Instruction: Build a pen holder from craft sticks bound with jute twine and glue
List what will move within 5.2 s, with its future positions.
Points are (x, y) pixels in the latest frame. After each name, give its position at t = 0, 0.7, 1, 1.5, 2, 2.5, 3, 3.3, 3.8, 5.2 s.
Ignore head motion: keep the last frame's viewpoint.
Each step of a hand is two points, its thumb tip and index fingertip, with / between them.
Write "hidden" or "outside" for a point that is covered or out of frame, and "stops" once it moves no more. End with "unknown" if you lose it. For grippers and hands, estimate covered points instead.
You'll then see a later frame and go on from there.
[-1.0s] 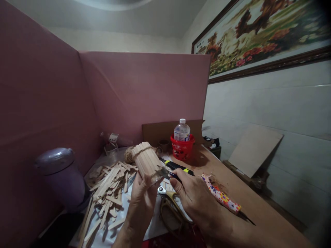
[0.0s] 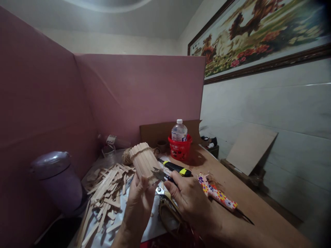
craft stick pen holder with twine: (146, 164) (145, 163) (146, 163) (146, 164) (146, 164) (146, 164) (147, 165) (148, 165) (145, 164) (152, 165)
left hand: (145, 172)/(144, 159) (147, 172)/(145, 159) (148, 173)/(146, 160) (149, 173)/(146, 160) (149, 173)/(147, 161) (151, 173)/(149, 164) (152, 174)/(149, 162) (146, 171)/(150, 164) (144, 172)/(144, 160) (146, 173)/(152, 159)
right hand: (166, 181)/(171, 190) (164, 181)/(166, 186) (162, 180)/(165, 187) (161, 177)/(166, 189) (161, 177)/(165, 188) (161, 177)/(165, 186) (161, 178)/(165, 189) (167, 173)/(169, 186) (167, 177)/(169, 183) (167, 182)/(171, 184)

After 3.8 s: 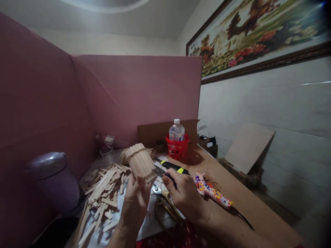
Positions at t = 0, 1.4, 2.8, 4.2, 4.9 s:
craft stick pen holder with twine: (141, 164) (148, 164) (150, 166) (150, 167) (140, 164)
small dark thread snips: (163, 172) (163, 176) (163, 175) (166, 171) (171, 163)
left hand: (140, 171)/(141, 160) (142, 172)/(148, 159) (142, 170)/(153, 164) (141, 170)/(151, 165) (134, 167)/(140, 160)
right hand: (163, 176)/(165, 183) (163, 181)/(167, 184) (163, 182)/(166, 180) (167, 174)/(170, 181) (171, 167)/(172, 164)

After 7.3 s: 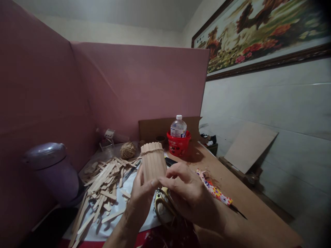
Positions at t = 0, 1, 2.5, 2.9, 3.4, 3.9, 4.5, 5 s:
craft stick pen holder with twine: (154, 163) (155, 163) (155, 163) (158, 164) (159, 165) (160, 165) (164, 169) (164, 169)
floral hot glue gun: (212, 189) (212, 189) (215, 175) (207, 186) (202, 186) (202, 195) (203, 206) (203, 209)
left hand: (160, 177)/(153, 157) (161, 175)/(158, 159) (156, 173)/(154, 157) (160, 178)/(157, 157) (161, 180)/(157, 156) (161, 180)/(158, 158) (161, 178)/(163, 158) (162, 179)/(163, 158)
right hand: (173, 187)/(159, 182) (170, 181)/(164, 183) (215, 187)/(217, 195) (204, 200)/(223, 234) (200, 198)/(208, 220) unknown

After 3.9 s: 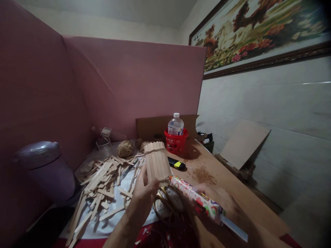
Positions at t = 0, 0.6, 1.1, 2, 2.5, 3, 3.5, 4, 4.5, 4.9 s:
floral hot glue gun: (199, 190) (199, 201) (200, 203) (200, 203) (203, 188) (198, 182) (215, 167) (203, 175) (211, 182) (211, 182)
left hand: (159, 176)/(155, 155) (158, 175)/(160, 156) (159, 175)/(160, 156) (158, 174)/(160, 155) (159, 176)/(159, 157) (161, 179)/(159, 156) (158, 175)/(158, 156) (153, 172)/(158, 158) (156, 175)/(158, 158) (157, 178)/(159, 157)

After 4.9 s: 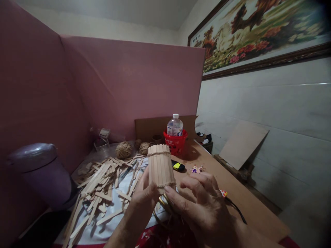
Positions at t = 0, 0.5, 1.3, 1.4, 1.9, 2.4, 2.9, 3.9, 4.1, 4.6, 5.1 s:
left hand: (156, 181)/(158, 159) (157, 182)/(160, 160) (156, 180)/(155, 159) (157, 180)/(154, 159) (164, 185)/(163, 165) (164, 183)/(163, 163) (160, 182)/(157, 158) (148, 170)/(154, 157) (149, 167)/(154, 158) (163, 179)/(151, 154) (149, 168)/(154, 155)
right hand: (183, 200)/(167, 191) (183, 199)/(168, 189) (186, 186)/(176, 173) (184, 184)/(177, 177) (174, 185)/(172, 190) (177, 183)/(176, 188) (168, 177)/(167, 161) (169, 169)/(162, 161) (176, 167)/(164, 164) (175, 169)/(164, 163) (177, 171)/(166, 164)

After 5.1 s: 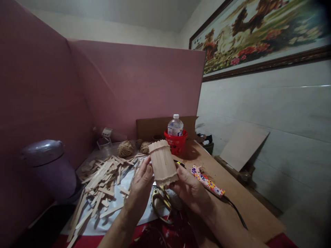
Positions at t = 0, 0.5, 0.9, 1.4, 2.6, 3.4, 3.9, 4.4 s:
craft stick pen holder with twine: (163, 164) (162, 165) (160, 166) (161, 166) (155, 167) (161, 163) (163, 164) (163, 165)
left hand: (150, 164)/(155, 152) (164, 176)/(155, 152) (168, 178)/(153, 152) (158, 177)/(156, 154) (158, 168)/(152, 155) (162, 174)/(149, 151) (165, 176)/(149, 152) (154, 168)/(155, 154)
right hand: (176, 168)/(166, 161) (175, 169)/(165, 160) (173, 172)/(165, 160) (173, 173)/(167, 160) (167, 181)/(161, 167) (175, 169)/(160, 169) (177, 167)/(161, 170) (178, 165)/(159, 174)

